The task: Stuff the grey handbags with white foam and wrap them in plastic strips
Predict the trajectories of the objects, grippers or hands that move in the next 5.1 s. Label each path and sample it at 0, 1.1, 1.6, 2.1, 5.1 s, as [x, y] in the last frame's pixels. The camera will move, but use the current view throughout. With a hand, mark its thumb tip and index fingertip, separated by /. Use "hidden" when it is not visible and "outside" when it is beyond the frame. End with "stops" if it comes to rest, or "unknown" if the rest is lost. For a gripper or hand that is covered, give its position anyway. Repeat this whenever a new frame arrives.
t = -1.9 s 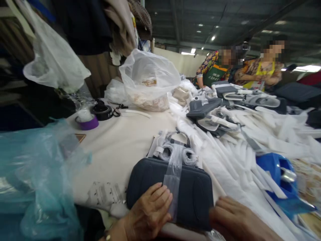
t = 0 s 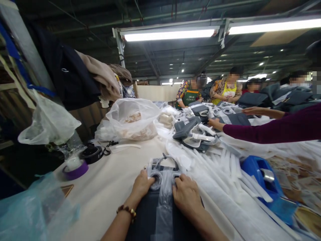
dark grey handbag with wrapped handles: [165, 204] [163, 201] [161, 202] [160, 202] [164, 180]
right hand: [177, 183]/[174, 185] [185, 202]/[184, 185] [261, 202]/[253, 197] [320, 212]/[314, 213] [320, 170]/[314, 170]

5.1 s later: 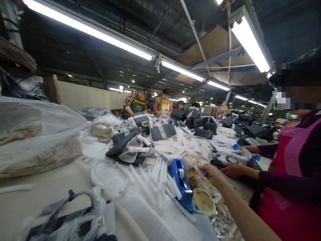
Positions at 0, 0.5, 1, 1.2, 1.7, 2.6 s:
paper hang tag with string: [202, 169] [200, 158] [187, 180] [172, 206] outside outside
right hand: [201, 161]/[200, 161] [199, 150]/[200, 152] [189, 178]/[184, 171] [174, 206]/[167, 193] outside outside

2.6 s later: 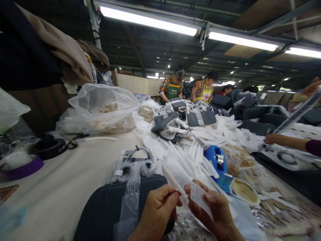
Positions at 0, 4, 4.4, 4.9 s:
paper hang tag with string: [201, 199] hidden [151, 150] [152, 160]
left hand: [181, 193]/[183, 205] [147, 148]/[148, 150] [143, 157]/[142, 156] [139, 154]/[140, 155]
right hand: [205, 199]/[201, 193] [151, 145]/[147, 147] [149, 144]/[149, 148] [135, 151]/[143, 156]

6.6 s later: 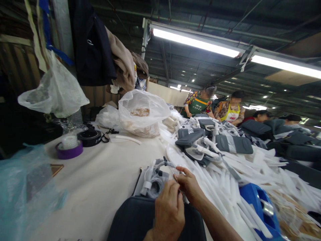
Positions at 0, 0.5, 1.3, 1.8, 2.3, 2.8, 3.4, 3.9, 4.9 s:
dark grey handbag with wrapped handles: [154, 211] [154, 211] [154, 211] [162, 217] [159, 218] [158, 218] [157, 227] [157, 235] [158, 234]
paper hang tag with string: [176, 177] [172, 179] [175, 199] [173, 195] stops
left hand: [177, 192]/[182, 184] [172, 179]/[173, 175] [175, 199]/[175, 186] [137, 197]/[130, 185] [136, 199]/[136, 191] [152, 169]/[155, 166] [152, 174]/[148, 174] [148, 170]/[145, 166] [121, 223]/[125, 211]
right hand: [174, 174]/[176, 169] [179, 172]/[179, 167] [174, 169]/[169, 170] [194, 210]/[192, 201] [188, 211]/[188, 201] [186, 211]/[185, 205] [190, 209]/[189, 219] [188, 208]/[187, 218] [187, 216]/[183, 219]

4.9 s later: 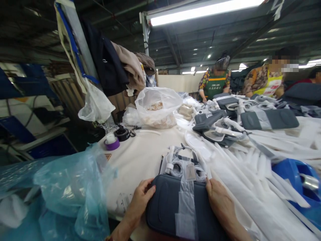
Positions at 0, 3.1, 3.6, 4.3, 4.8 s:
dark grey handbag with wrapped handles: [183, 195] hidden hidden [216, 166] [226, 167]

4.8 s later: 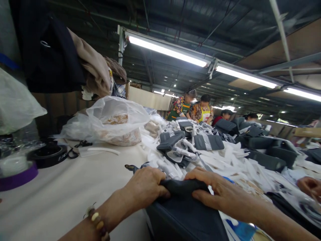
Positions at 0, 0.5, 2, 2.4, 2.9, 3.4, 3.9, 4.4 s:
dark grey handbag with wrapped handles: [183, 211] [183, 205] [196, 200] [193, 200] [193, 205] [193, 217] [192, 224] [151, 183]
left hand: [166, 197]/[160, 195] [180, 188]/[159, 187] [184, 189]/[181, 190] [174, 194]/[177, 188] [169, 189]/[177, 192] [170, 189]/[178, 195] [179, 228]/[180, 204] unknown
right hand: [196, 194]/[185, 191] [200, 199]/[191, 191] [193, 193]/[205, 196] [197, 201]/[203, 197] [198, 209]/[199, 200] [202, 210]/[201, 206] [199, 212]/[190, 209] [150, 212]/[156, 207]

